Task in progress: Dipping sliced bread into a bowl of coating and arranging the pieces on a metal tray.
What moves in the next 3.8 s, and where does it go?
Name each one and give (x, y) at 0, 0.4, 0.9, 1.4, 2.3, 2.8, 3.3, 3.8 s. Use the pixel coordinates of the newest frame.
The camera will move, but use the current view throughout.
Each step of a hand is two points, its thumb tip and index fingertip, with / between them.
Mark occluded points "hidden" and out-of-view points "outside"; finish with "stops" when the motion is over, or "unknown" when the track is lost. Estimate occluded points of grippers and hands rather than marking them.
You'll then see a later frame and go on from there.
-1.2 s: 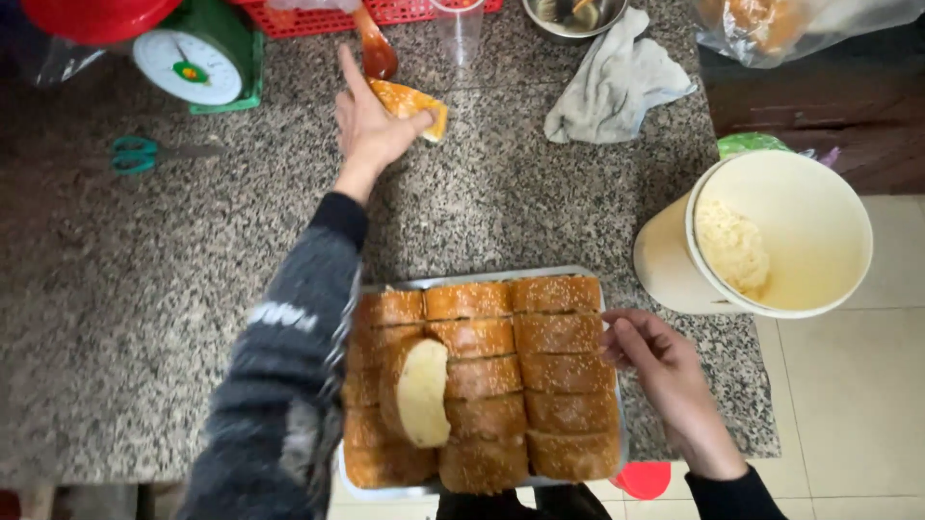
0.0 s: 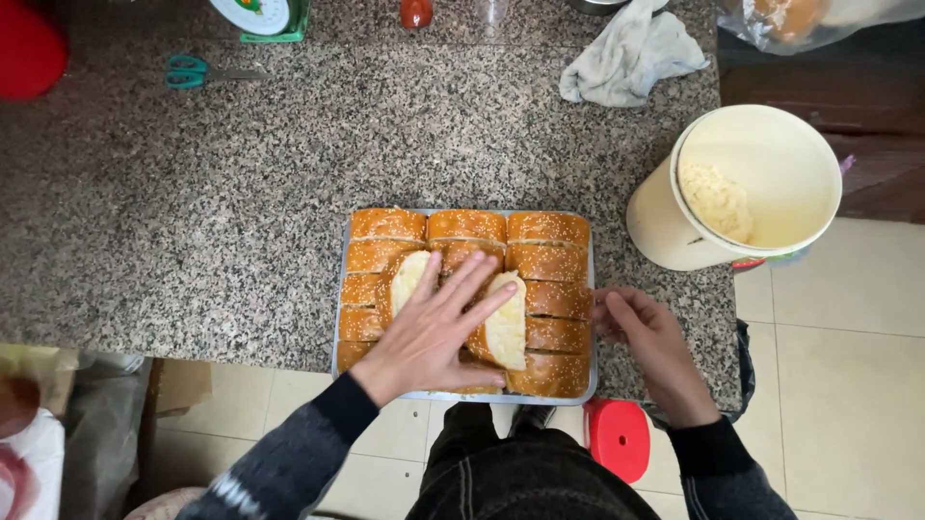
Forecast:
white round plastic lid: hidden hidden hidden outside outside outside outside (838, 159)
cream plastic bucket of coating: (740, 188) (740, 188) (740, 188) (746, 189) (724, 175) (726, 171) (730, 175) (764, 225)
left hand: (507, 385)/(519, 285) (296, 285)/(290, 286) (327, 307)/(322, 319) (319, 228)/(334, 222) outside outside outside (721, 233)/(744, 227)
right hand: (611, 293)/(592, 295) (605, 293)/(597, 300) (619, 293)/(598, 301) (823, 200)/(837, 196) (797, 202)/(820, 185) (799, 201)/(821, 184) (796, 206)/(816, 191) (845, 217)/(818, 195)

